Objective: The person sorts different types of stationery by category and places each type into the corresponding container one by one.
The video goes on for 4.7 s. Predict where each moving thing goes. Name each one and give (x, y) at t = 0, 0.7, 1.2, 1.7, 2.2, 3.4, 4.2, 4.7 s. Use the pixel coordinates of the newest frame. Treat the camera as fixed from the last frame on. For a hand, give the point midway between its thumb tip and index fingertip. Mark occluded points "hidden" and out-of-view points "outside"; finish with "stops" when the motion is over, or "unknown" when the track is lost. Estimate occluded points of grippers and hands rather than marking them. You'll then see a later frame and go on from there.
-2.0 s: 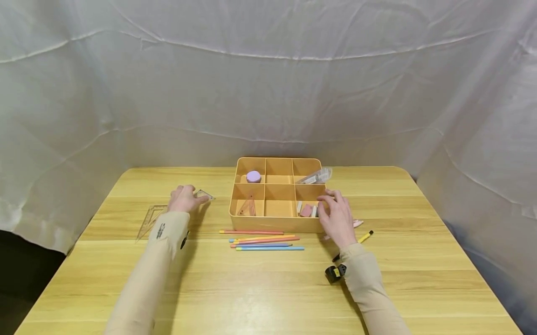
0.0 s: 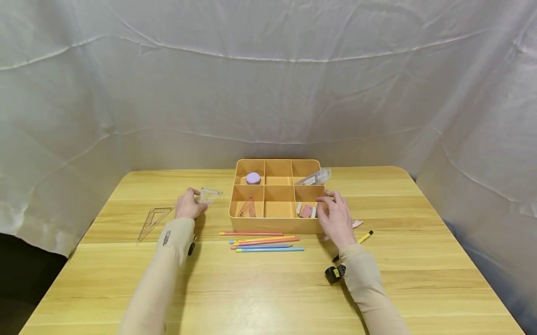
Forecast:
clear set square: (207, 195) (210, 189) (205, 178) (210, 179) (218, 183) (231, 202) (232, 208) (231, 207)
left hand: (205, 198) (203, 191) (195, 184) (194, 185) (204, 185) (221, 194) (231, 201) (232, 201)

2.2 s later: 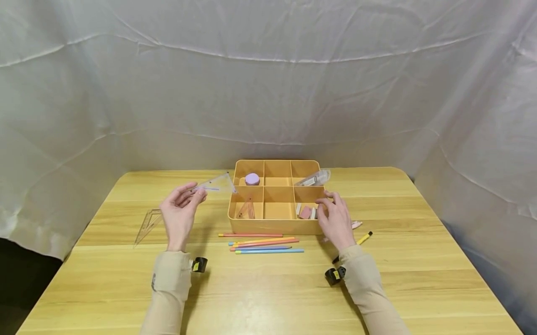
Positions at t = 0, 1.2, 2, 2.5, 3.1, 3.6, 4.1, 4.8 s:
clear set square: (220, 185) (234, 205) stops
left hand: (203, 186) (220, 196) (230, 202) (231, 202) (233, 206) (229, 209) (213, 212) (201, 214)

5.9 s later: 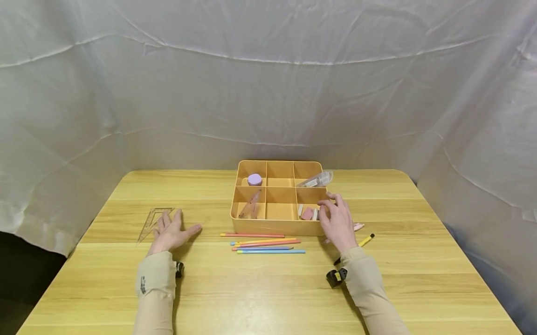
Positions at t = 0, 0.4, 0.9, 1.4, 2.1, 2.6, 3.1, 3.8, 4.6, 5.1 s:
brownish transparent set square: (154, 221) (156, 220) (163, 218) (175, 218) (188, 220) (195, 222) (194, 222) (193, 219) (188, 202) (181, 189)
left hand: (190, 218) (189, 219) (190, 220) (192, 221) (198, 227) (196, 228) (192, 228) (191, 222) (183, 201) (173, 191)

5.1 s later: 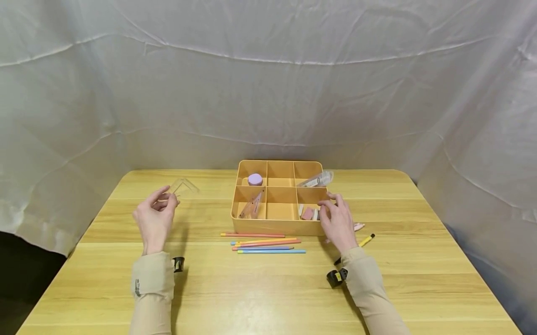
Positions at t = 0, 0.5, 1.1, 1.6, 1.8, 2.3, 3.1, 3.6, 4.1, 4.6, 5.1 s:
brownish transparent set square: (181, 189) (178, 180) (200, 185) (210, 191) (215, 194) (231, 199) (236, 210) stops
left hand: (173, 191) (170, 186) (189, 187) (201, 191) (207, 193) (228, 199) (233, 203) (237, 204) stops

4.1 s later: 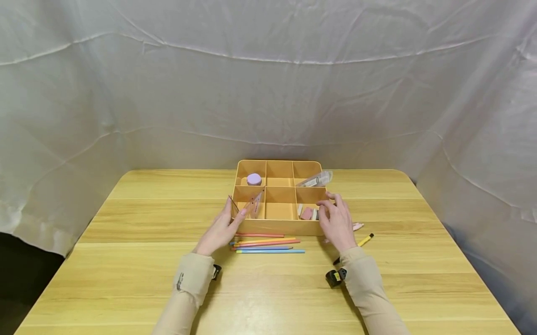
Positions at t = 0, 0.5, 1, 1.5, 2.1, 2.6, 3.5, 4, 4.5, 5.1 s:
pink pen: (355, 227) (355, 227) (355, 227) (355, 227) (355, 227) (355, 227) (355, 227) (333, 234) stops
right hand: (321, 206) (320, 206) (320, 206) (320, 202) (336, 206) (349, 215) (356, 225) (354, 226) (355, 228) (357, 232)

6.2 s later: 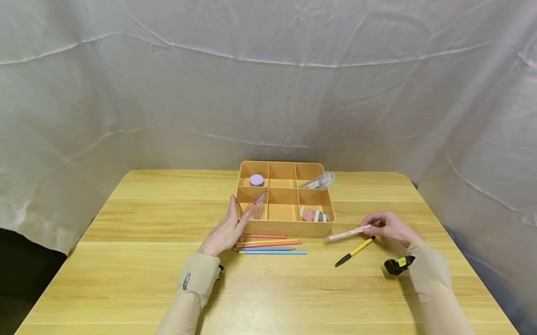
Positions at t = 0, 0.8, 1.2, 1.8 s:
pink pen: (349, 233) (352, 213) (343, 198) (328, 183)
right hand: (363, 230) (368, 215) (361, 200) (345, 183)

